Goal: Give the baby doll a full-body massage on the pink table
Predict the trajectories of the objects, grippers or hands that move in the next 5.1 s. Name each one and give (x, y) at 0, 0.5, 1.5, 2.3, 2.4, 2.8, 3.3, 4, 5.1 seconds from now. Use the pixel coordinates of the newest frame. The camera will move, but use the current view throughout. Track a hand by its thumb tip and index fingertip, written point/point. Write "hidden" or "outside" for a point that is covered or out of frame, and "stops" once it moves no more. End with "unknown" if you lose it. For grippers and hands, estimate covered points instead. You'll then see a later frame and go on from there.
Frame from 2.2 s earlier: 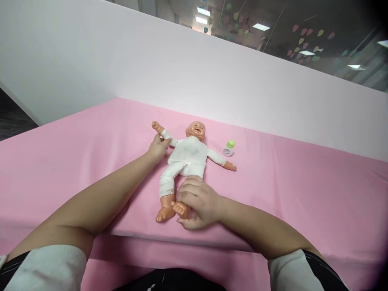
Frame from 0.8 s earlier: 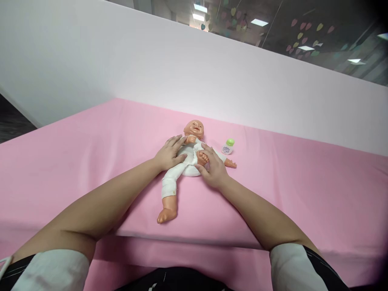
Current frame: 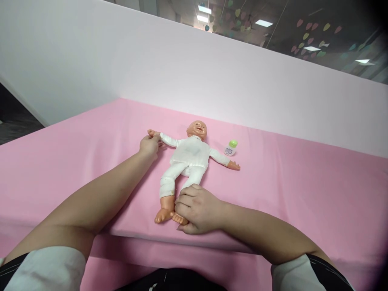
left hand: (160, 132)/(161, 136) (184, 144)/(184, 135) (186, 155)/(196, 145) unknown
right hand: (176, 228)/(178, 213) (175, 218)/(172, 200) (197, 167)/(199, 153) (177, 233)/(184, 212) (177, 230)/(181, 210) (189, 191)/(189, 175) (200, 165)/(201, 153) (183, 229)/(188, 203) (204, 164)/(206, 151)

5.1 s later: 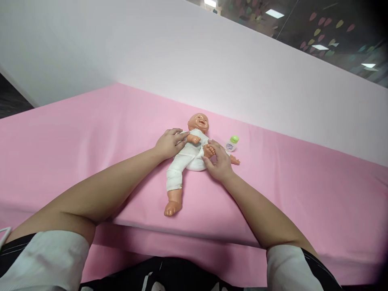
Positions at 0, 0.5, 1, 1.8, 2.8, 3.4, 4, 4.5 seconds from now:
left hand: (185, 141)/(189, 133) (182, 136)/(183, 130) (168, 125)/(170, 129) (186, 142)/(189, 133) (172, 128)/(170, 129) (170, 126)/(169, 127) (186, 142)/(190, 135) (181, 135)/(182, 131)
right hand: (204, 157)/(207, 145) (196, 168)/(203, 154) (180, 217)/(185, 201) (194, 184)/(201, 166) (187, 197)/(191, 184) (176, 223)/(183, 207) (199, 163)/(204, 151) (197, 170)/(204, 155)

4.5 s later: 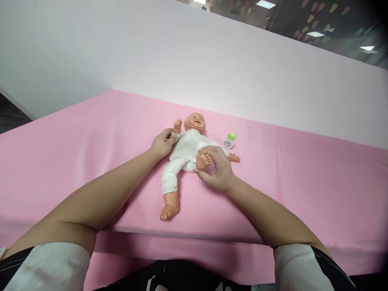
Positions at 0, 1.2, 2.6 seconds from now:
left hand: (177, 136)/(178, 132) (182, 141)/(184, 132) (154, 132)/(148, 126)
right hand: (194, 170)/(199, 155) (197, 167)/(192, 159) (177, 218)/(185, 204)

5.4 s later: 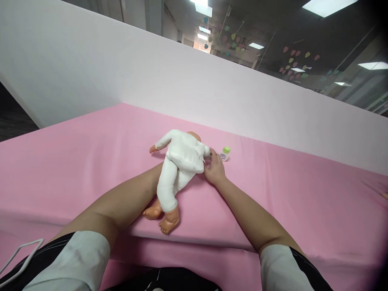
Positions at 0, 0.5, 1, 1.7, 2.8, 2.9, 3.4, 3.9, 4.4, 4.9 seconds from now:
baby doll in white outfit: (186, 154) (187, 157) (190, 154) (194, 152) (196, 152) (196, 152) stops
right hand: (202, 163)/(209, 149) (199, 167)/(201, 151) (199, 168)/(200, 152) (205, 166)/(205, 152) (200, 168)/(205, 152) (200, 166)/(201, 155) (201, 163)/(202, 166) (201, 163)/(198, 159) (202, 156)/(201, 154) (201, 158)/(198, 152)

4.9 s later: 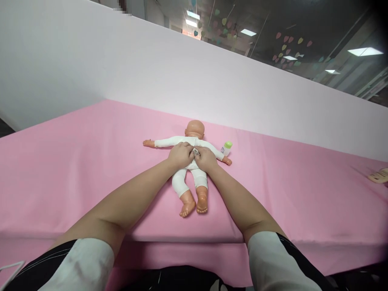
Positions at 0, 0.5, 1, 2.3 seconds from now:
left hand: (193, 152)/(194, 150) (193, 154)/(195, 147) (193, 156)/(194, 142) (193, 155)/(189, 140)
right hand: (196, 154)/(192, 148) (195, 155)/(194, 144) (194, 157)/(194, 143) (195, 156)/(197, 140)

